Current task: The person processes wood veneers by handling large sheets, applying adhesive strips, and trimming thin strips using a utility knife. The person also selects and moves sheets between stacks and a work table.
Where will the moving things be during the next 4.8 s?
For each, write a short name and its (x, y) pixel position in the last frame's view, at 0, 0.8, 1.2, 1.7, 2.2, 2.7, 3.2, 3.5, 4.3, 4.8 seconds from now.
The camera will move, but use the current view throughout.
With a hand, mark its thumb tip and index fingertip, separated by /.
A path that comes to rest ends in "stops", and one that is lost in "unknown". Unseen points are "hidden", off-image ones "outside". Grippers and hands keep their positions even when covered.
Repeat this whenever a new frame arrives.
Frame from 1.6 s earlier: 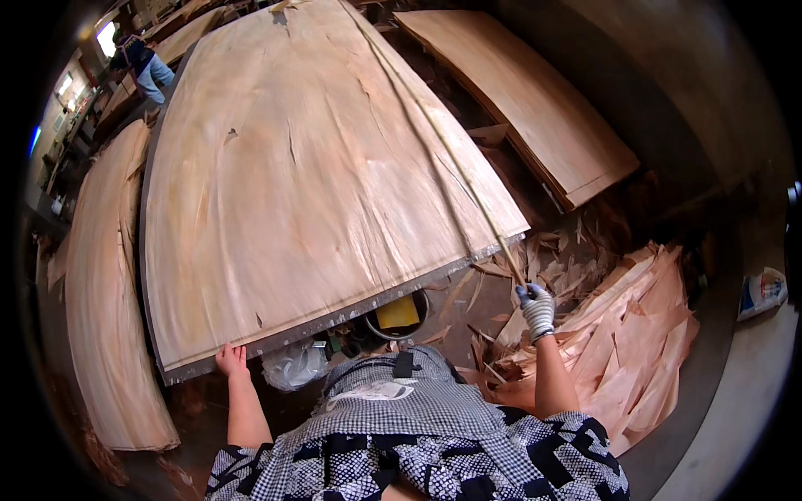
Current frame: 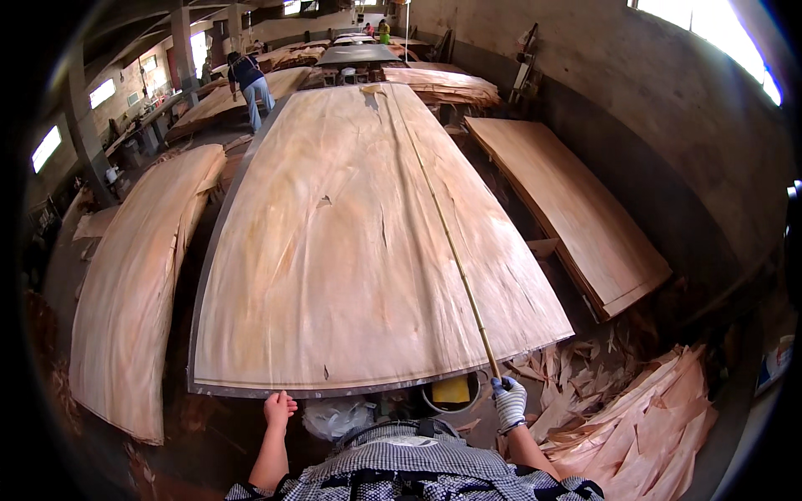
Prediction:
long thin bamboo stick: (441, 215) (330, 249) (265, 220) (223, 237) stops
large pale veneer sheet: (363, 225) (385, 230) (385, 230) (385, 230) (385, 230) (385, 230) (385, 230) (385, 230) (375, 179) (371, 176)
left hand: (282, 392)/(290, 400) (342, 384)/(352, 388) (272, 359)/(267, 350) (463, 367)/(462, 343) (492, 349)/(489, 330) (557, 324)/(557, 306) (550, 298)/(545, 278) (520, 278)/(519, 260) (500, 193)/(485, 175) (522, 170)/(502, 158)
right hand: (494, 381)/(496, 381) (380, 386)/(379, 379) (430, 427)/(430, 425) (528, 447)/(528, 445) (564, 431)/(562, 429) (612, 392)/(609, 392) (630, 330)/(628, 329) (604, 283)/(601, 281) (504, 217)/(499, 217) (440, 212)/(429, 216)

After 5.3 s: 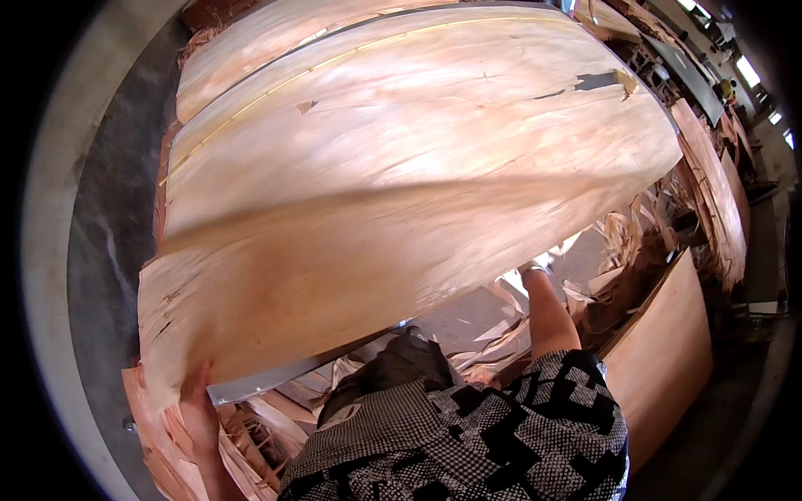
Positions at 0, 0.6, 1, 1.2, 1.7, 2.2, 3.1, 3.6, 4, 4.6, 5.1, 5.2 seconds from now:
large pale veneer sheet: (388, 157) (392, 174) (356, 187) (353, 190) (366, 166) stops
dark utility knife: (474, 256) (552, 283) (423, 264) (411, 276) (369, 334) hidden hidden hidden (248, 451) (359, 436) (506, 335) (503, 299)
reddish veneer strip: hidden hidden hidden hidden hidden hidden hidden (324, 381) (346, 425) (372, 411) (393, 374) (373, 351)
left hand: (204, 389)/(206, 366) (281, 402)/(277, 384) (309, 432)/(295, 412) (315, 458)/(302, 445) (304, 476)/(291, 466) (318, 484)/(317, 481) (295, 412)/(282, 419) (248, 420)/(252, 411) (257, 463)/(258, 452) (304, 462)/(304, 448) (257, 423)/(258, 418) (235, 392)/(233, 389)
right hand: (510, 247)/(513, 234) (545, 300)/(546, 279) (392, 272)/(375, 249) (377, 283)/(368, 270) (347, 336)/(330, 323) (307, 324)/(300, 319) (255, 347)/(260, 343) (251, 362)/(256, 361) (238, 449)/(245, 441) (350, 443)/(350, 440) (501, 337)/(506, 331) (498, 300)/(502, 295)

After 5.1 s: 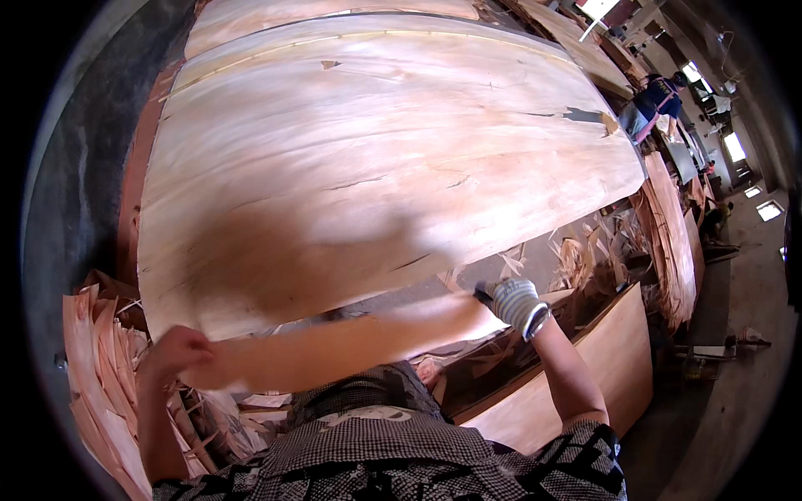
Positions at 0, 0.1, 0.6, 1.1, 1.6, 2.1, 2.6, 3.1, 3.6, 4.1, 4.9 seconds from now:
dark utility knife: (485, 294) (485, 261) (496, 198) (443, 164) (332, 208) (389, 217) (509, 185) (430, 184) (351, 197) (511, 199) (526, 122)
reddish veneer strip: (345, 347) (328, 320) (355, 265) (339, 251) (324, 250) (365, 240) (365, 240) (365, 240) (365, 240) (365, 240) (375, 216)
left hand: (209, 361)/(209, 356) (193, 315)/(191, 311) (260, 216)/(258, 217) (389, 212)/(381, 191) (252, 220)/(236, 206) (274, 209)/(259, 195) (369, 190)/(353, 168) (309, 201)/(292, 187) (312, 218)/(273, 198) (415, 195)/(398, 172) (414, 196)/(404, 184)
right hand: (481, 294)/(484, 291) (481, 261)/(483, 258) (492, 197)/(494, 197) (448, 169)/(441, 162) (342, 210)/(340, 208) (403, 214)/(400, 211) (514, 186)/(514, 184) (431, 184)/(426, 182) (362, 189)/(360, 191) (513, 201)/(509, 197) (523, 131)/(522, 124)

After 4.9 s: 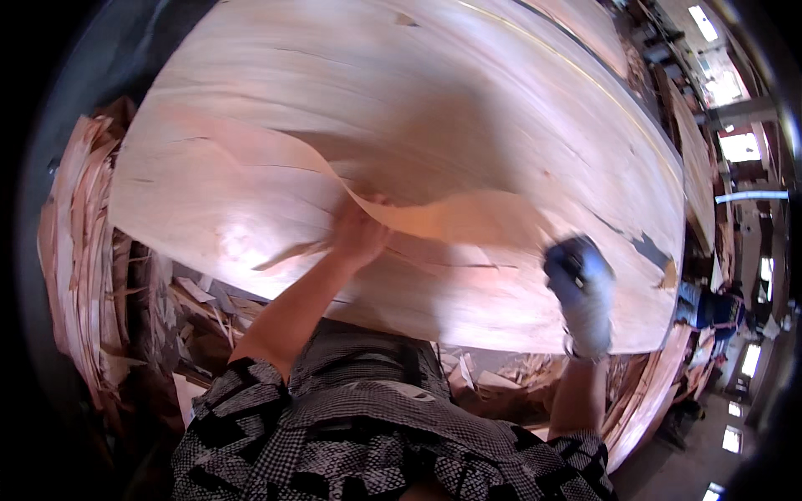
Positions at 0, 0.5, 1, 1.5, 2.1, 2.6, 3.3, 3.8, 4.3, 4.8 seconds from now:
dark utility knife: (560, 259) (566, 459) (542, 450) (260, 415) (166, 204) (192, 177) (162, 197) (227, 188) (200, 187) (255, 184)
reddish veneer strip: (370, 207) (318, 263) (314, 284) (270, 361) (193, 225) (221, 197) (204, 190) stops
left hand: (392, 228)/(391, 207) (241, 212)/(238, 208) (254, 306)/(258, 301) (199, 388)/(213, 379) (86, 229)/(86, 225) (151, 202)/(153, 187) (140, 185)/(128, 167) (150, 184)/(128, 168) (153, 189)/(128, 168) (153, 187)/(139, 159)
right hand: (547, 267)/(553, 258) (523, 444)/(539, 434) (532, 445)/(537, 439) (260, 421)/(252, 399) (164, 211)/(171, 204) (188, 178)/(195, 170) (163, 200)/(168, 193) (227, 191)/(229, 185) (201, 186)/(206, 180) (252, 192)/(262, 182)

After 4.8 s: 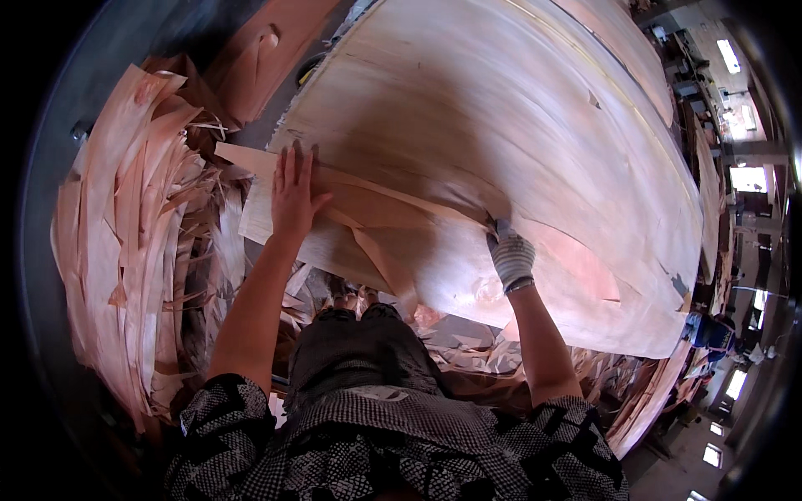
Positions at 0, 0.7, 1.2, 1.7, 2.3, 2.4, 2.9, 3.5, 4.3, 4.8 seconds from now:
dark utility knife: (491, 225) (388, 213) (406, 207) (400, 217) (361, 258) (303, 238) (284, 62) (291, 51) (291, 67) hidden
reddish veneer strip: (376, 204) (308, 236) (245, 246) hidden hidden hidden hidden hidden hidden hidden
white adhesive tape strip: hidden hidden hidden hidden hidden hidden hidden (309, 25) (296, 60) (295, 142)
left hand: (327, 195)/(309, 153) (296, 228)/(293, 221) (216, 266)/(219, 242) (220, 180)/(234, 170) (288, 64)/(295, 64) (327, 33)/(331, 33) (354, 18)/(356, 17) (328, 8)/(328, 15) (302, 47)/(302, 64) (287, 99)/(319, 99)
right hand: (492, 233)/(500, 225) (394, 217)/(395, 211) (400, 216)/(410, 218) (391, 222)/(398, 223) (347, 252)/(355, 249) (299, 232)/(309, 228) (275, 63)/(289, 57) (285, 48)/(298, 47) (296, 62)/(296, 67) (254, 207)/(257, 210)

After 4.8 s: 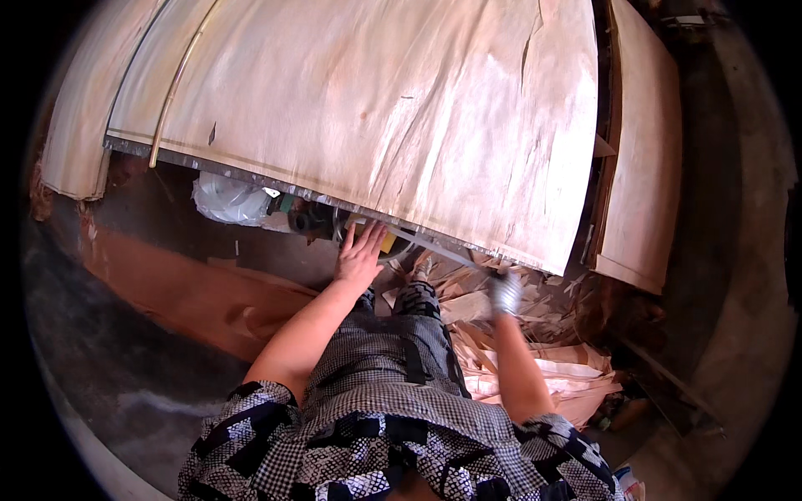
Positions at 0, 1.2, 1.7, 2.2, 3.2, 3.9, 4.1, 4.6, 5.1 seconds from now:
dark utility knife: hidden (648, 243) (545, 217) (539, 160) (567, 120) (553, 32) (543, 35) (565, 44) (540, 57)
white adhesive tape strip: (432, 247) (620, 276) (597, 233) (564, 183) (578, 178) (574, 74) (571, 82) (579, 69) (553, 70)
left hand: (383, 267)/(386, 228) (575, 279)/(575, 278) (541, 236)/(540, 212) (535, 183)/(534, 155) (560, 140)/(549, 122) (540, 50)/(523, 25) (544, 46)/(534, 22) (558, 49)/(551, 33) (536, 73)/(525, 55)
right hand: (497, 279)/(496, 275) (649, 236)/(647, 234) (545, 212)/(545, 208) (535, 164)/(538, 159) (568, 122)/(566, 120) (548, 29)/(546, 30) (535, 29)/(535, 32) (560, 44)/(559, 43) (541, 49)/(538, 50)

